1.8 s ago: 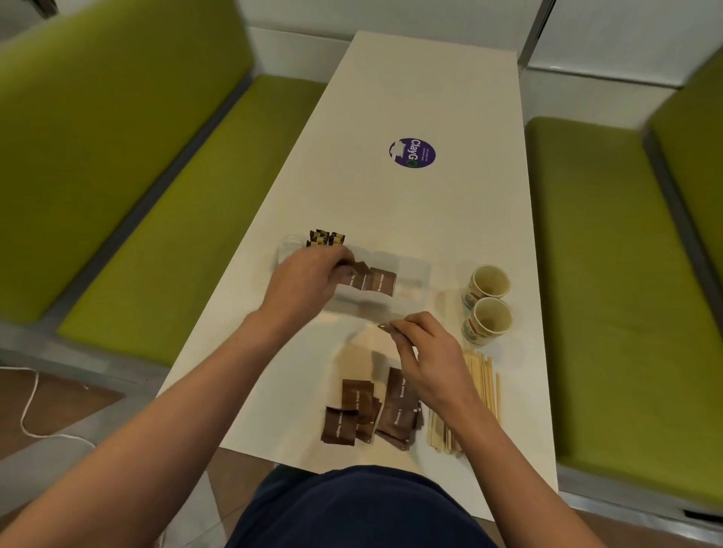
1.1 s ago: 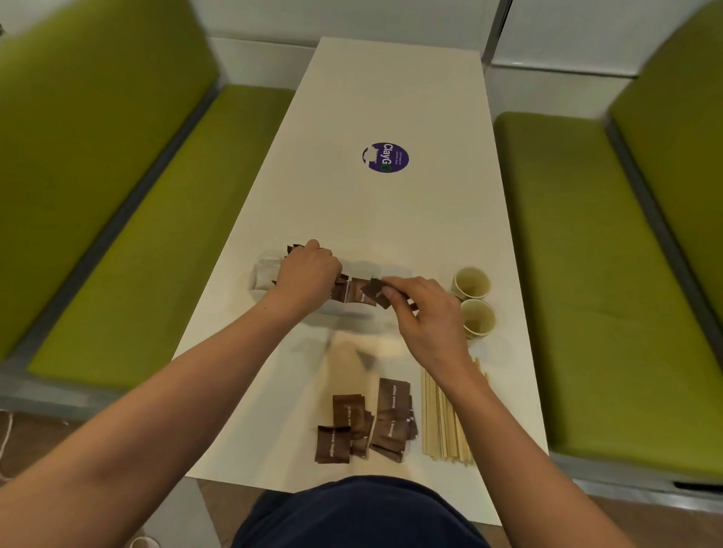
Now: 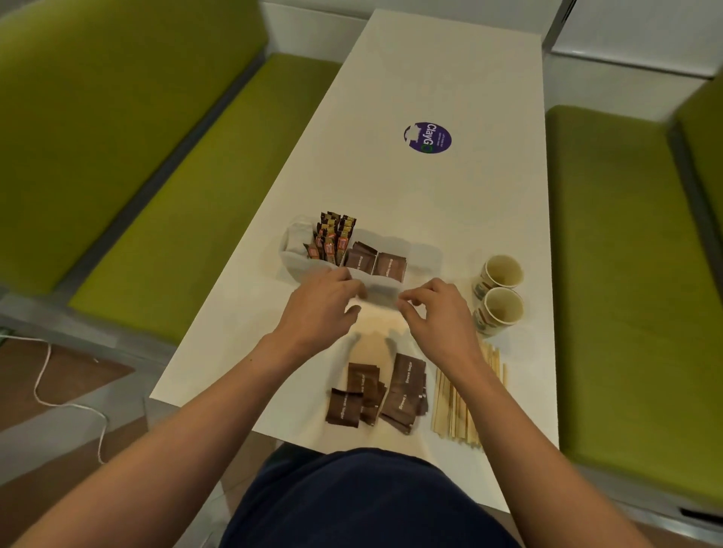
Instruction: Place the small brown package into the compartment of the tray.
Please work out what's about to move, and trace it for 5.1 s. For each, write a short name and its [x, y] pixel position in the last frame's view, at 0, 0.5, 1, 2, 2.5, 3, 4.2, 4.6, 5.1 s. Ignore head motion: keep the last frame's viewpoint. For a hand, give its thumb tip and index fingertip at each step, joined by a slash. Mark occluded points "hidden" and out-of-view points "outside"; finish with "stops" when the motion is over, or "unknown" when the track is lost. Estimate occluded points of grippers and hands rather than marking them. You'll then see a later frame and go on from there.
small brown packet: [363, 379] [365, 375] [366, 361] [370, 244] [364, 258] stops
small brown packet: [409, 372] [404, 368] [400, 345] [393, 343] [393, 340] [404, 243] [389, 266] stops
small brown packet: [345, 408] [345, 408] [345, 408] [345, 408] [345, 408] [345, 408] [343, 400] [340, 394] [347, 281]
small brown packet: [401, 403] [401, 403] [401, 403] [401, 403] [401, 403] [401, 403] [367, 400] [361, 387] [373, 339]
left hand: [361, 301]/[366, 291] [365, 371]/[369, 356] [357, 357]/[361, 340] [365, 230]/[375, 228] [359, 241]/[371, 241] [354, 250]/[360, 244] [359, 418]/[355, 367] [338, 396]/[340, 382] [345, 273]/[349, 269]
right hand: [402, 298]/[399, 293] [401, 379]/[401, 349] [402, 345]/[401, 335] [401, 336]/[395, 331] [403, 334]/[396, 327] [414, 241]/[409, 240] [359, 405]/[365, 369] [356, 400]/[360, 367] [374, 342]/[380, 339]

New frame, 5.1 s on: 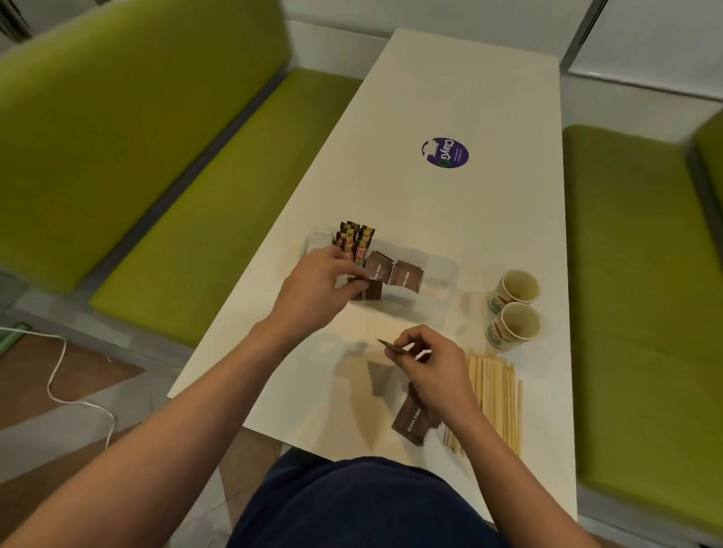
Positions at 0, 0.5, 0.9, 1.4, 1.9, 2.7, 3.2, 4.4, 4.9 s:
small brown packet: [366, 289] [381, 268] [387, 269] [377, 269] [377, 269] [377, 269] hidden hidden hidden
small brown packet: [392, 347] [423, 322] [416, 256] [406, 275] [407, 276] [407, 276] [407, 276] hidden hidden
small brown packet: [380, 408] [380, 408] [380, 408] [380, 408] [404, 375] [381, 255] [380, 268] stops
small brown packet: [413, 419] [413, 419] [413, 419] [413, 419] [416, 416] [416, 342] [415, 308] [406, 275] [407, 276]
left hand: [364, 282]/[368, 277] [379, 253]/[385, 253] [385, 254]/[384, 250] [378, 306]/[383, 298] [398, 375]/[417, 344] [371, 245]/[376, 244] [374, 250]/[379, 249] [346, 310]/[353, 297] [373, 353]/[374, 332]
right hand: [390, 351]/[397, 348] [437, 324]/[432, 315] [429, 249]/[424, 248] [413, 268]/[414, 261] [410, 401]/[420, 368] [414, 339]/[413, 336] [426, 309]/[423, 307] [418, 269]/[417, 264] [416, 390]/[416, 356]

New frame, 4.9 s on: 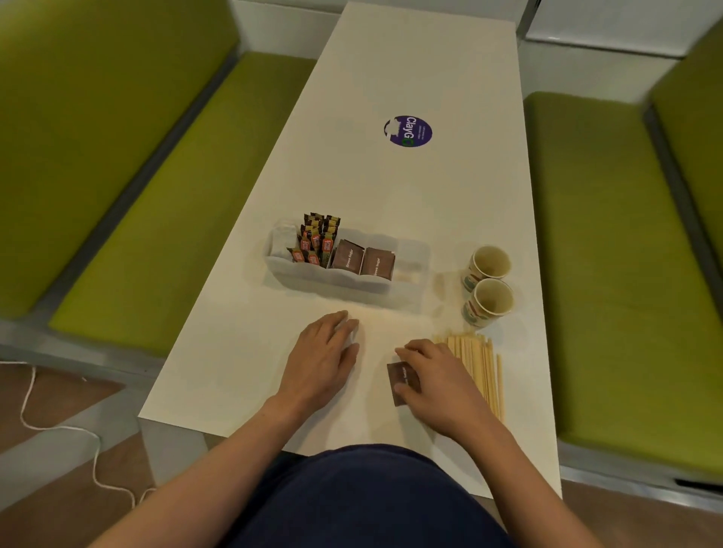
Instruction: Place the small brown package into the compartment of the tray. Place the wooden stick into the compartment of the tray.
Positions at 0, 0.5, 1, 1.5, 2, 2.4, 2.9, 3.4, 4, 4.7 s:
small brown packet: [402, 382] [407, 376] [381, 257] [348, 251] stops
pile of wooden sticks: [474, 375] [474, 375] [474, 375] [474, 375] [474, 375] [472, 382] [437, 365] [416, 361] [410, 363] [410, 363]
few wooden sticks: hidden hidden hidden hidden hidden hidden hidden hidden [372, 362] [411, 225]
few wooden sticks: hidden hidden hidden hidden hidden hidden hidden hidden [441, 367] [445, 333]
left hand: [351, 346]/[351, 324] [353, 347]/[351, 324] [340, 311]/[343, 267] [334, 313]/[342, 271] [356, 321]/[361, 289] [443, 375]/[427, 355] [417, 349]/[409, 343] [391, 338]/[389, 339] [375, 337]/[378, 338] [411, 208]/[411, 214]
right hand: [396, 378]/[394, 344] [396, 379]/[400, 358] [390, 261]/[380, 246] [359, 239]/[355, 240] [387, 270]/[384, 274] [481, 375]/[496, 363] [428, 351]/[431, 344] [435, 343]/[428, 347] [439, 345]/[430, 344] [453, 315]/[448, 313]

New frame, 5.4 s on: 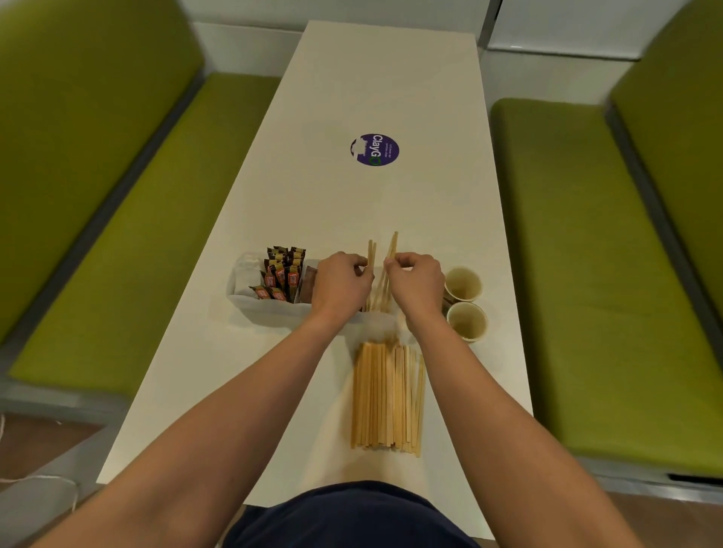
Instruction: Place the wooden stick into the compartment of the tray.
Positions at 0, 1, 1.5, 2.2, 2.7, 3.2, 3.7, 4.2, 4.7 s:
few wooden sticks: hidden hidden [363, 394] [368, 257] [371, 274] stops
few wooden sticks: hidden hidden [401, 394] [401, 373] [413, 289] [392, 274] [390, 278] stops
left hand: [369, 264]/[365, 259] [385, 379]/[372, 385] [366, 375]/[368, 384] [365, 251]/[368, 258] [370, 268]/[368, 270] [369, 265]/[359, 255] [368, 270]/[375, 259] [363, 275]/[362, 262] [384, 383]/[368, 388]
right hand: [392, 257]/[389, 258] [390, 373]/[398, 379] [402, 373]/[397, 387] [403, 356]/[397, 359] [419, 281]/[415, 278] [396, 265]/[390, 279] [407, 261]/[398, 273] [407, 296]/[404, 287] [390, 375]/[399, 389]

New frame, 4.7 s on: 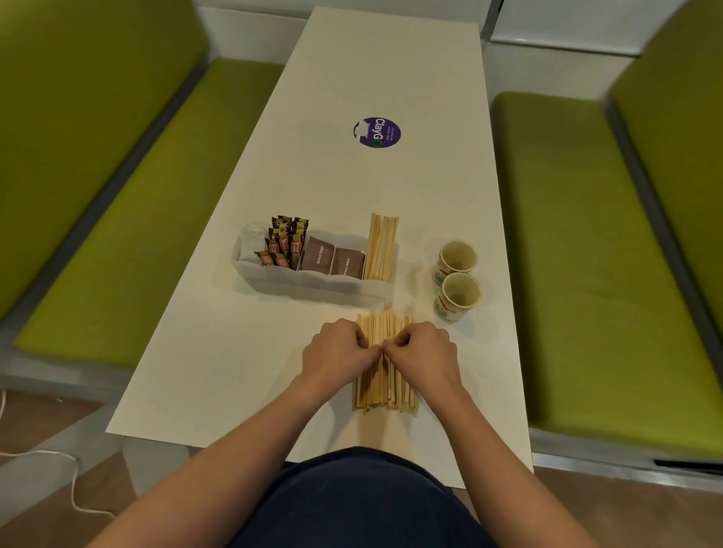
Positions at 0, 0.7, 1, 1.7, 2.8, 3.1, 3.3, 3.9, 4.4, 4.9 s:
few wooden sticks: [373, 362] [364, 315] [376, 218] [377, 247] [374, 246] [374, 246] [374, 246] hidden hidden hidden
few wooden sticks: [390, 362] [403, 357] [415, 324] [397, 229] [392, 250] [392, 250] [392, 250] [392, 250] hidden hidden
few wooden sticks: hidden hidden hidden hidden hidden [369, 360] [365, 358] [379, 215] [374, 246] [374, 247]
few wooden sticks: hidden hidden hidden hidden hidden [391, 361] [391, 360] [411, 321] [409, 222] [392, 249]
left hand: [381, 346]/[366, 351] [366, 305]/[367, 312] [375, 209]/[377, 216] [377, 250]/[374, 244] [385, 338]/[369, 343] [372, 343]/[368, 350] [368, 341]/[368, 348] [378, 206]/[379, 209] [377, 246]/[373, 242] [363, 232]/[351, 211]
right hand: [387, 340]/[395, 353] [402, 337]/[396, 342] [414, 312]/[412, 317] [398, 224]/[394, 236] [387, 333]/[397, 334] [393, 337]/[393, 343] [391, 336]/[392, 340] [416, 298]/[415, 300] [414, 216]/[411, 220] [406, 242]/[413, 232]

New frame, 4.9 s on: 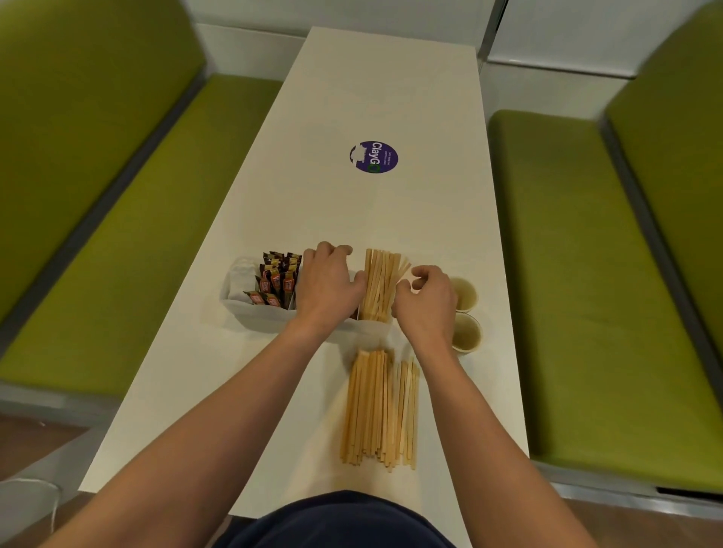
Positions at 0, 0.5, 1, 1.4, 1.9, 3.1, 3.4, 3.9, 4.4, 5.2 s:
few wooden sticks: hidden hidden hidden [368, 407] [359, 405] [369, 285] stops
few wooden sticks: hidden hidden hidden [389, 408] [399, 400] [411, 256] [388, 279] [391, 287] stops
few wooden sticks: hidden hidden hidden hidden hidden hidden hidden hidden [370, 407] [363, 358]
few wooden sticks: hidden hidden hidden hidden hidden hidden hidden hidden [386, 407] [399, 394]
left hand: [359, 269]/[347, 245] [368, 265]/[366, 255] [353, 326]/[352, 325] [373, 390]/[364, 394] [361, 386]/[360, 393] [364, 282]/[363, 281] [370, 281]/[367, 280] [372, 285]/[364, 272] [376, 389]/[360, 392] [367, 345]/[364, 351]
right hand: [404, 281]/[411, 269] [399, 272]/[384, 280] [399, 340]/[398, 346] [386, 379]/[394, 393] [397, 373]/[399, 392] [415, 248]/[410, 255] [391, 270]/[389, 289] [398, 286]/[404, 280] [382, 375]/[394, 387] [395, 373]/[393, 378]

